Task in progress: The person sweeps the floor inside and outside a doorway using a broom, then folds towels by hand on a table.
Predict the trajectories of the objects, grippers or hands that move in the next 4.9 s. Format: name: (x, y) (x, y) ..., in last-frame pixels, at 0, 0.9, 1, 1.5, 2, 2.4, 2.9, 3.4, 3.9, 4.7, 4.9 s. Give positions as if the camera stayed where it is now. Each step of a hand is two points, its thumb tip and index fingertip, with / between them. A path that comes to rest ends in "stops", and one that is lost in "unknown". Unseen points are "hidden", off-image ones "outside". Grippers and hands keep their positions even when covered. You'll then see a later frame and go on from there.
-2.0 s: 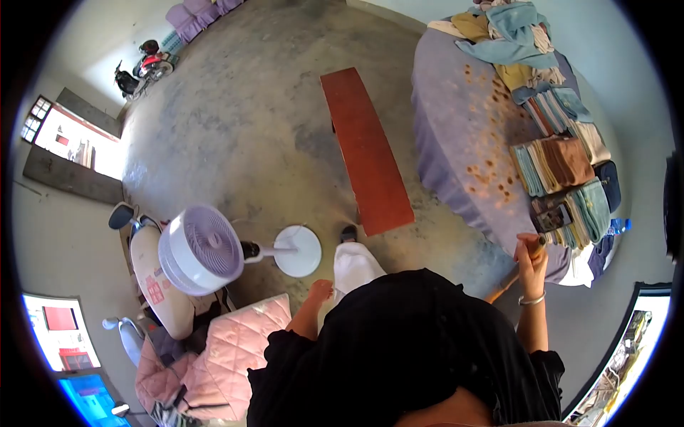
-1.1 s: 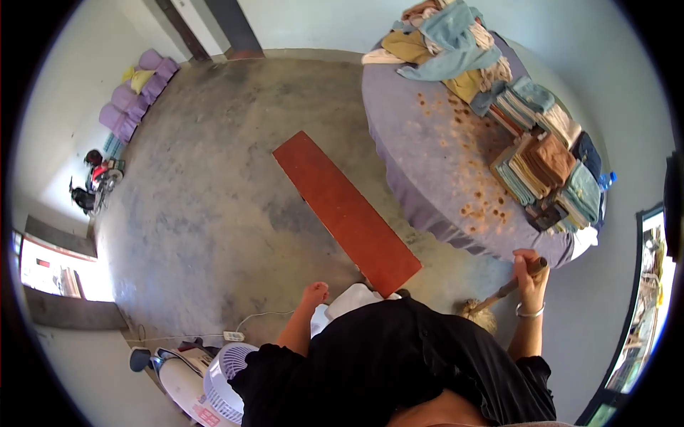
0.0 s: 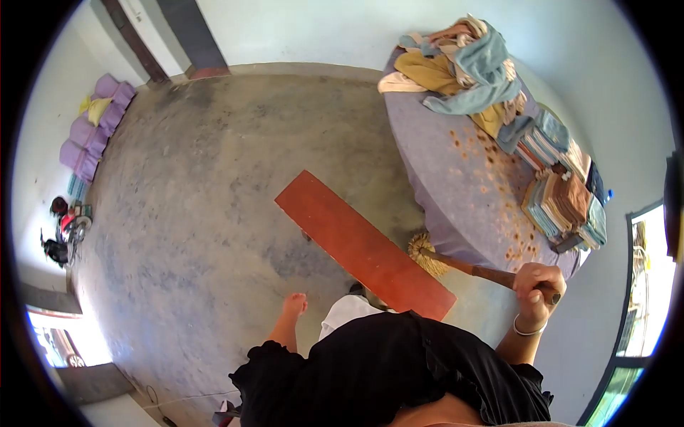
straw broom with wooden handle: (470, 270) (433, 285) (418, 271) (328, 218) (333, 167) (278, 100) (209, 80) (185, 74) (188, 60) (137, 48) (125, 55)
left hand: (303, 295)/(304, 297) (291, 346)/(289, 349) (275, 327)/(274, 333) (227, 316)/(229, 323) (222, 285)/(224, 290) (220, 253)/(222, 257) (197, 232)/(197, 235) (181, 231)/(182, 233) (168, 178)/(170, 181) (162, 137)/(164, 140) (149, 107)/(149, 108)
right hand: (527, 291)/(528, 275) (492, 236)/(490, 227) (476, 210)/(473, 202) (326, 143)/(323, 141) (341, 83)/(340, 81) (304, 43)/(302, 40) (231, 33)/(232, 33) (194, 36)/(192, 37) (194, 28)/(194, 29) (146, 28)/(146, 26) (135, 33)/(135, 32)

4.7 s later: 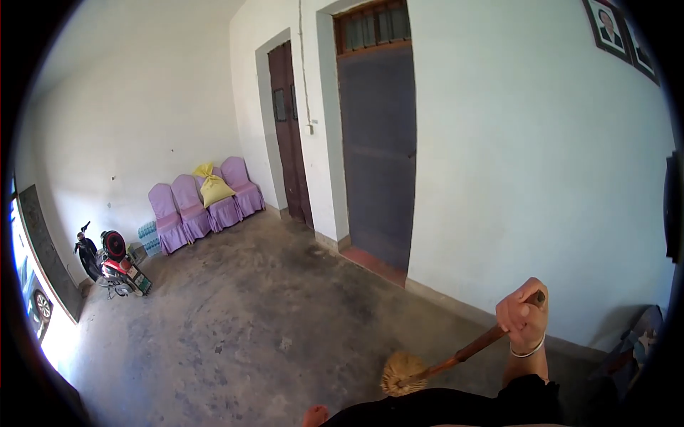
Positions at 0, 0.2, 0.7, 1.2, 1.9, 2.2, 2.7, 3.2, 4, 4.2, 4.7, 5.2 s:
straw broom with wooden handle: (462, 355) (390, 324) (333, 316) (356, 263) (368, 220) (365, 211) (377, 196) (374, 186) (359, 174) (361, 174) (362, 174) (357, 183)
left hand: (329, 406)/(327, 406) (333, 369)/(327, 362) (353, 334)/(350, 318) (348, 311)/(347, 300) (369, 257)/(370, 251) (368, 243)/(369, 238) (382, 221)/(382, 217) (378, 211)/(378, 208) (365, 197)/(365, 196) (367, 197)/(367, 195) (369, 193)/(369, 192) (360, 206)/(359, 205)
right hand: (523, 307)/(520, 300) (480, 294)/(477, 287) (413, 225)/(423, 232) (416, 189)/(414, 194) (428, 170)/(427, 169) (408, 166)/(407, 164) (413, 162)/(412, 159) (396, 151)/(397, 151) (374, 138)/(371, 139) (376, 139)/(373, 139) (386, 132)/(383, 132) (375, 151)/(373, 152)

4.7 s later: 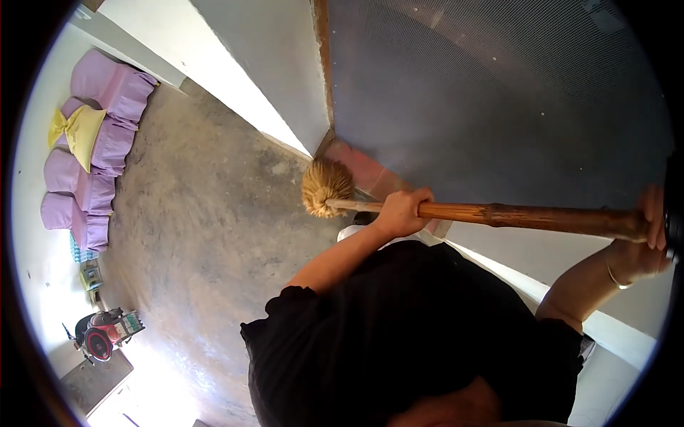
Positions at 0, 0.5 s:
straw broom with wooden handle: (432, 210) (390, 204)
left hand: (427, 211)/(425, 200) (381, 210)/(378, 203)

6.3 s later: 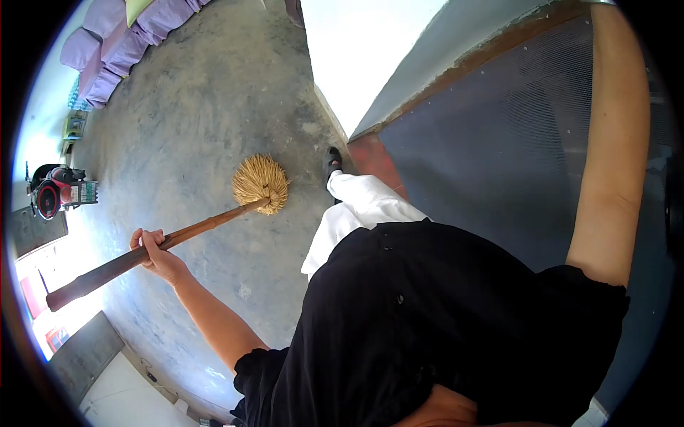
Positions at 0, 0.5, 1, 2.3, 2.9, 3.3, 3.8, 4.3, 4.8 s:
straw broom with wooden handle: (195, 230) (252, 226) (326, 220) (239, 254) (190, 224) (157, 228) (128, 247) (115, 258) (100, 258)

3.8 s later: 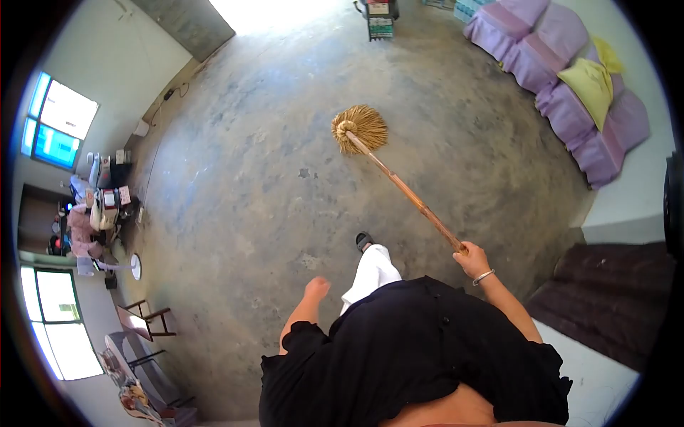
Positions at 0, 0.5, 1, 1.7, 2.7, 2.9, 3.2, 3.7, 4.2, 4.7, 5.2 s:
straw broom with wooden handle: (395, 179) (353, 120) (336, 74) (301, 44) (274, 14) (271, 12) (267, 10) (259, 6) outside outside outside
left hand: (330, 283)/(326, 282) (293, 130)/(295, 126) outside outside outside outside outside outside (208, 10)/(209, 11) (218, 1)/(219, 2) outside/(218, 1)
right hand: (455, 256)/(459, 247) (412, 173)/(418, 168) (388, 101)/(392, 100) (335, 61)/(338, 63) (297, 20)/(299, 20) (293, 17)/(295, 18) (287, 15)/(288, 16) (271, 11)/(273, 12) (268, 4)/(271, 5) (270, 0)/(272, 1) outside

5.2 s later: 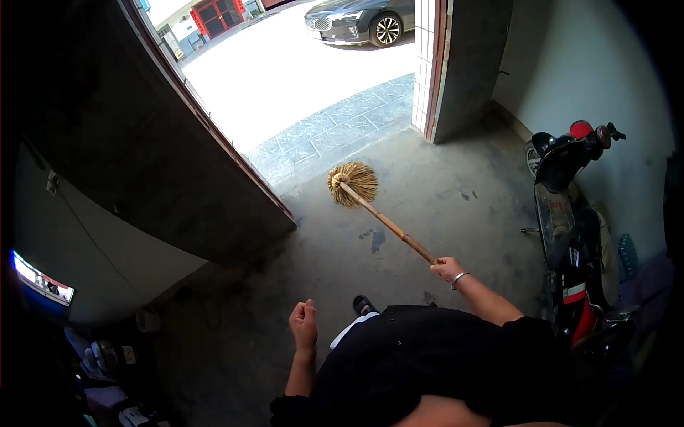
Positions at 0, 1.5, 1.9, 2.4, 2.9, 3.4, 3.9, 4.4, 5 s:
straw broom with wooden handle: (385, 220) (349, 128) (337, 126) (310, 112) (248, 120) (228, 108) (254, 118) (233, 115) (274, 111)
left hand: (308, 301)/(310, 315) (198, 122)/(185, 123) (188, 107)/(170, 118) (185, 104)/(169, 115) (183, 117)/(172, 115) (185, 117)/(174, 118) (185, 119)/(174, 121) (184, 114)/(174, 116) (185, 106)/(172, 111)
right hand: (429, 266)/(432, 266) (402, 132)/(406, 130) (371, 127)/(377, 130) (342, 101)/(345, 103) (267, 118)/(270, 118) (257, 101)/(259, 101) (280, 106)/(283, 107) (261, 105)/(263, 107) (305, 94)/(307, 97)

